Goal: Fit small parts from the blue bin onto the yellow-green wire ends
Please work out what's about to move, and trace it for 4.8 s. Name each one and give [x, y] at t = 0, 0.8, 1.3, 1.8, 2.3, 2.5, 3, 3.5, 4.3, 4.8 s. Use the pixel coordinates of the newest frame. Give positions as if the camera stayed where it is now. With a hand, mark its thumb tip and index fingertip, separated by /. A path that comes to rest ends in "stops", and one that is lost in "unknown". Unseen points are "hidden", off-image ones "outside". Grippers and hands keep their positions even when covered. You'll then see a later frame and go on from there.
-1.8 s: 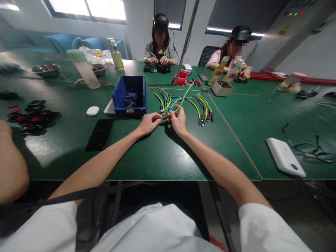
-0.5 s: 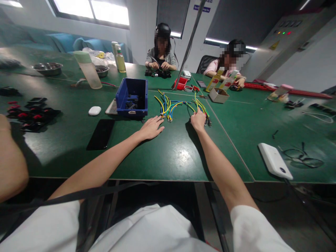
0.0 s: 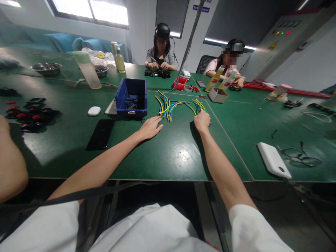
yellow-green wire: [162, 105] [162, 108] [163, 109] [163, 108] [163, 110] stops
left hand: [163, 126]/[162, 119] [158, 124]/[158, 124] [158, 123]/[160, 121] [154, 119]/[158, 119] [154, 122]/[155, 118] stops
right hand: [200, 116]/[200, 115] [203, 117]/[202, 116] [203, 117]/[202, 116] [199, 114]/[199, 114] [190, 114]/[190, 114] [186, 115]/[187, 115] [183, 117]/[184, 117] stops

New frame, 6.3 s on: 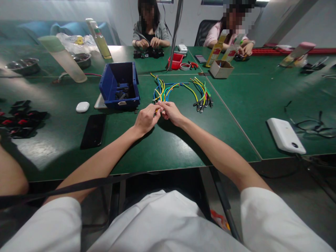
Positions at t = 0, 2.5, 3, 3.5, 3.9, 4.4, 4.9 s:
yellow-green wire: [159, 100] hidden hidden [175, 91] [178, 89] [178, 90] [181, 90]
small black sleeve: hidden [118, 91] [131, 98] [146, 105] [146, 108] stops
left hand: [160, 112]/[162, 110] [116, 84]/[117, 85] unknown

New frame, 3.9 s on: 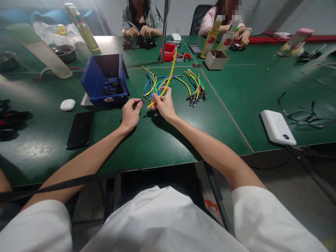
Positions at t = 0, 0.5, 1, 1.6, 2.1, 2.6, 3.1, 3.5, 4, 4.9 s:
left hand: [142, 102]/[142, 102] [143, 104]/[143, 101] [143, 104]/[143, 104] [145, 104]/[145, 105] [146, 105]/[146, 105] stops
right hand: [153, 92]/[160, 88] [149, 96]/[156, 93] [151, 94]/[158, 91] [154, 94]/[160, 93] [152, 96]/[159, 93] [151, 96]/[158, 93] [152, 96]/[159, 92] [151, 97]/[158, 93] [151, 97]/[157, 94] [149, 99]/[156, 95]

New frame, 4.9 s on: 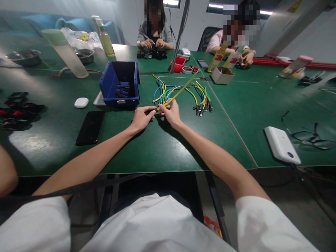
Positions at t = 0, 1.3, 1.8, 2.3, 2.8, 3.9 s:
yellow-green wire: [178, 93] [183, 96] stops
small black sleeve: [151, 111] [153, 108] [156, 107] stops
right hand: [159, 104]/[165, 102] [161, 104]/[168, 103] [163, 102]/[170, 102] [162, 102]/[168, 102] [161, 103]/[168, 102] [164, 100]/[169, 102]

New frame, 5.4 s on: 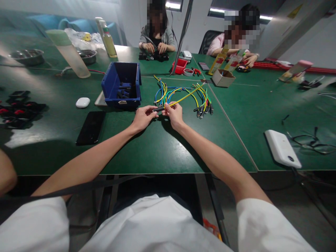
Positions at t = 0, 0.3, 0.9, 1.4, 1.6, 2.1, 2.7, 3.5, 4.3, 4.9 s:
yellow-green wire: [184, 97] [183, 97] [177, 94] [174, 94] [175, 92] [176, 91] [172, 92] [169, 94] [170, 92] [174, 92]
small black sleeve: [159, 109] [158, 110] [158, 110] [160, 110] [160, 110] [160, 110] [159, 112] [157, 112] [156, 116] [162, 115]
left hand: [159, 114]/[159, 109] [158, 116]/[159, 111] [159, 114]/[159, 112] [162, 113]/[162, 116] [162, 113]/[162, 116] [163, 113]/[163, 116] [161, 112]/[162, 116] [159, 113]/[156, 116] [158, 118]/[158, 119] [156, 116]/[158, 116]
right hand: [164, 102]/[169, 105] [164, 103]/[168, 105] [163, 100]/[167, 104] [164, 99]/[166, 100] [163, 99]/[165, 99] [164, 100]/[165, 105] [158, 104]/[160, 103] [157, 106]/[158, 101] [159, 109]/[161, 101] [166, 108]/[167, 98]

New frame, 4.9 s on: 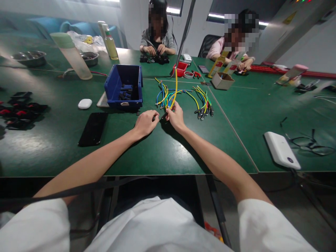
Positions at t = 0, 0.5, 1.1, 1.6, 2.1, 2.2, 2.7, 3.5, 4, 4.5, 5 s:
yellow-green wire: [175, 94] [173, 93] [182, 92] [192, 88] [197, 90] [197, 91] [196, 97] [197, 99] [197, 99] [201, 99] [201, 100]
small black sleeve: [164, 117] [164, 118] [170, 115] [180, 114] [187, 114] [187, 113] [188, 115] [189, 114] hidden hidden hidden
left hand: [157, 117]/[159, 117] [158, 118]/[159, 111] stops
right hand: [167, 110]/[169, 100] [167, 111]/[169, 100] [173, 110]/[177, 99] [182, 110]/[190, 95] [190, 109]/[195, 96] [190, 109]/[195, 97] [192, 108]/[197, 100] [193, 108]/[196, 102] [196, 109]/[198, 104] [200, 109]/[201, 105] [199, 109]/[201, 107]

